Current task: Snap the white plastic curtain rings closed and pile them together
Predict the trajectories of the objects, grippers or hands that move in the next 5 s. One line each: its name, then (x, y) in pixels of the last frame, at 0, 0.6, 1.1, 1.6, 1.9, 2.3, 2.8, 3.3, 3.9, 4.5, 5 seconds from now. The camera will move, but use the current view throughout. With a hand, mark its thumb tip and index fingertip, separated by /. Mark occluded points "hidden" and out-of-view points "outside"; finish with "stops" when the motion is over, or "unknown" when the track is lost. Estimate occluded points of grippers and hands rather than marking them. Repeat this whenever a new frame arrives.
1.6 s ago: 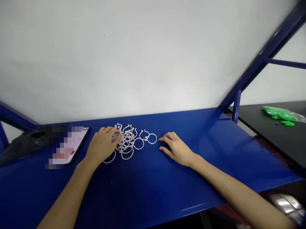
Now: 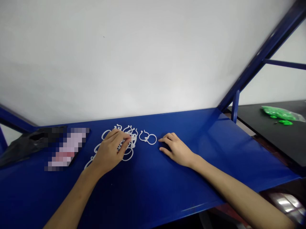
white plastic curtain ring: (132, 141) (143, 145) (152, 149) (153, 150) (152, 154) (153, 159) (179, 131) (186, 129) stops
white plastic curtain ring: (152, 139) (152, 139) (152, 139) (152, 139) (152, 139) (152, 139) (152, 139) (152, 139) (154, 151) (154, 154) (158, 145)
left hand: (130, 139)/(130, 141) (140, 146)/(142, 148) (148, 158)/(153, 158) (148, 148)/(147, 146) (150, 150)/(150, 151) (147, 154)/(151, 159) (145, 150)/(147, 148) (146, 149)/(147, 149) (150, 150)/(153, 151) (150, 152)/(154, 155) (152, 153)/(152, 144)
right hand: (160, 148)/(158, 142) (159, 148)/(156, 140) (157, 150)/(157, 144) (159, 151)/(156, 145) (158, 156)/(155, 156) (158, 166)/(154, 166) (180, 128)/(179, 128) (161, 145)/(154, 139) (155, 161)/(154, 161) (158, 156)/(154, 155) (162, 146)/(158, 146)

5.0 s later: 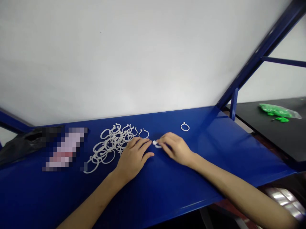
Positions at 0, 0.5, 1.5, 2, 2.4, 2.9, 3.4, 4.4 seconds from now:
white plastic curtain ring: (158, 144) (185, 124) stops
white plastic curtain ring: (144, 134) (144, 145) (155, 154) (155, 158) (172, 132) (182, 124) stops
white plastic curtain ring: hidden hidden hidden hidden hidden (148, 154) (151, 149) (155, 153)
left hand: (152, 151)/(152, 142) (146, 148)/(148, 147) (151, 151)/(151, 155) (148, 153)/(150, 161) (139, 150)/(146, 147) (142, 147)/(138, 153) (148, 150)/(145, 156) (149, 151)/(153, 153)
right hand: (162, 144)/(158, 145) (188, 121)/(187, 120) (159, 156)/(157, 156) (160, 162)/(156, 163) (173, 128)/(171, 128) (179, 123)/(177, 121) (153, 155)/(155, 155) (158, 154)/(154, 158)

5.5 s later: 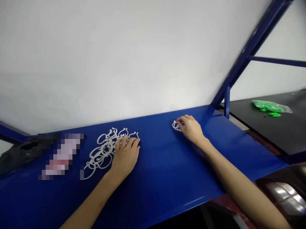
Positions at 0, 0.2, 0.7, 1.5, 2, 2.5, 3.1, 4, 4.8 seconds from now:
white plastic curtain ring: (134, 137) (140, 144) (148, 151) (148, 152) (150, 158) (167, 132) (177, 132) stops
white plastic curtain ring: hidden hidden hidden hidden hidden hidden (125, 140) (148, 155) (165, 133)
left hand: (138, 146)/(141, 141) (141, 149)/(145, 147) (149, 158)/(150, 164) (145, 150)/(146, 150) (146, 155)/(148, 159) (126, 142)/(131, 133) (123, 139)/(124, 135) (147, 154)/(146, 154) (137, 146)/(137, 139)
right hand: (179, 122)/(177, 123) (180, 120)/(180, 121) (151, 148)/(153, 148) (153, 152)/(152, 149) (155, 158)/(152, 160) (169, 128)/(165, 128) (180, 119)/(179, 120) (154, 157)/(148, 157) (167, 131)/(164, 130)

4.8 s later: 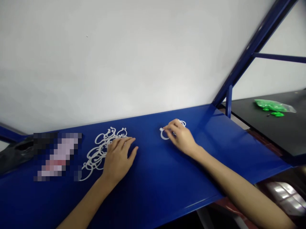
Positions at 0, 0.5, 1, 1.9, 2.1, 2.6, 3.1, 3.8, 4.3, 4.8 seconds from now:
white plastic curtain ring: (165, 134) (186, 124) stops
white plastic curtain ring: hidden (128, 140) (138, 142) (150, 152) (149, 156) (151, 155) (187, 129) (186, 132) stops
white plastic curtain ring: hidden hidden hidden hidden hidden hidden hidden (136, 143) (149, 148) (152, 156)
left hand: (136, 147)/(136, 139) (129, 143)/(129, 144) (138, 148)/(140, 149) (145, 150)/(146, 149) (144, 152)/(147, 154) (146, 153)/(147, 154) (128, 143)/(125, 143) (138, 149)/(139, 150) (148, 158)/(149, 158) (147, 154)/(150, 154)
right hand: (167, 130)/(164, 130) (187, 121)/(186, 121) (181, 118)/(180, 118) (153, 150)/(149, 149) (153, 153)/(148, 155) (153, 154)/(149, 156) (187, 124)/(185, 125) (176, 125)/(177, 127) (154, 148)/(154, 148) (154, 150)/(156, 152)

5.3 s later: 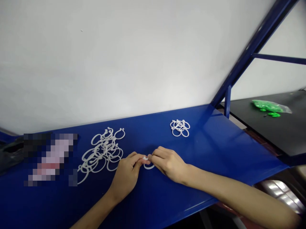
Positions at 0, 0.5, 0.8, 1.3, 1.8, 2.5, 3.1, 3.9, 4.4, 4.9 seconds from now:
white plastic curtain ring: (149, 163) (148, 160) (166, 129) (175, 120) (173, 120) stops
white plastic curtain ring: (120, 134) (120, 134) (120, 134) (133, 141) (134, 145) (149, 153) (149, 162) (182, 124) hidden hidden
left hand: (144, 156)/(150, 160) (145, 154)/(150, 153) (133, 144)/(128, 133) (137, 148)/(137, 142) (135, 148)/(135, 150) (143, 152)/(142, 147) (143, 158)/(146, 164) (116, 142)/(115, 137) (106, 143)/(109, 138) (106, 143)/(107, 140)
right hand: (151, 161)/(150, 163) (150, 159)/(149, 160) (169, 125)/(168, 127) (179, 119)/(178, 120) (177, 119)/(177, 118) (151, 151)/(150, 149) (151, 163)/(148, 161) (180, 122)/(177, 121) (178, 124)/(177, 123) (175, 124)/(173, 125)

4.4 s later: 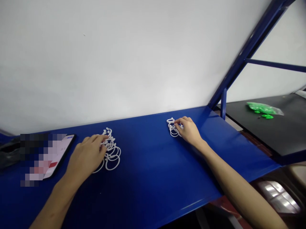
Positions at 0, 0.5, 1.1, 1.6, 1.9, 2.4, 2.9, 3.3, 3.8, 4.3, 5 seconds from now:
white plastic curtain ring: hidden hidden (127, 148) (145, 154) (146, 157) (144, 156) (143, 158) (143, 158) (178, 118) (178, 122) (178, 122)
left hand: (104, 143)/(107, 138) (104, 143)/(105, 141) (122, 143)/(123, 139) (142, 151)/(141, 147) (143, 155)/(145, 158) (139, 153)/(142, 158) (140, 155)/(139, 163) (141, 155)/(140, 162) (117, 148)/(121, 142) (120, 144)/(120, 142) (141, 154)/(141, 148)
right hand: (176, 125)/(175, 124) (172, 125)/(171, 126) (151, 151)/(151, 143) (148, 152)/(148, 152) (150, 157)/(146, 160) (148, 158)/(146, 158) (147, 159)/(148, 163) (148, 159)/(147, 161) (180, 118)/(179, 117) (182, 117)/(181, 121) (142, 161)/(141, 154)

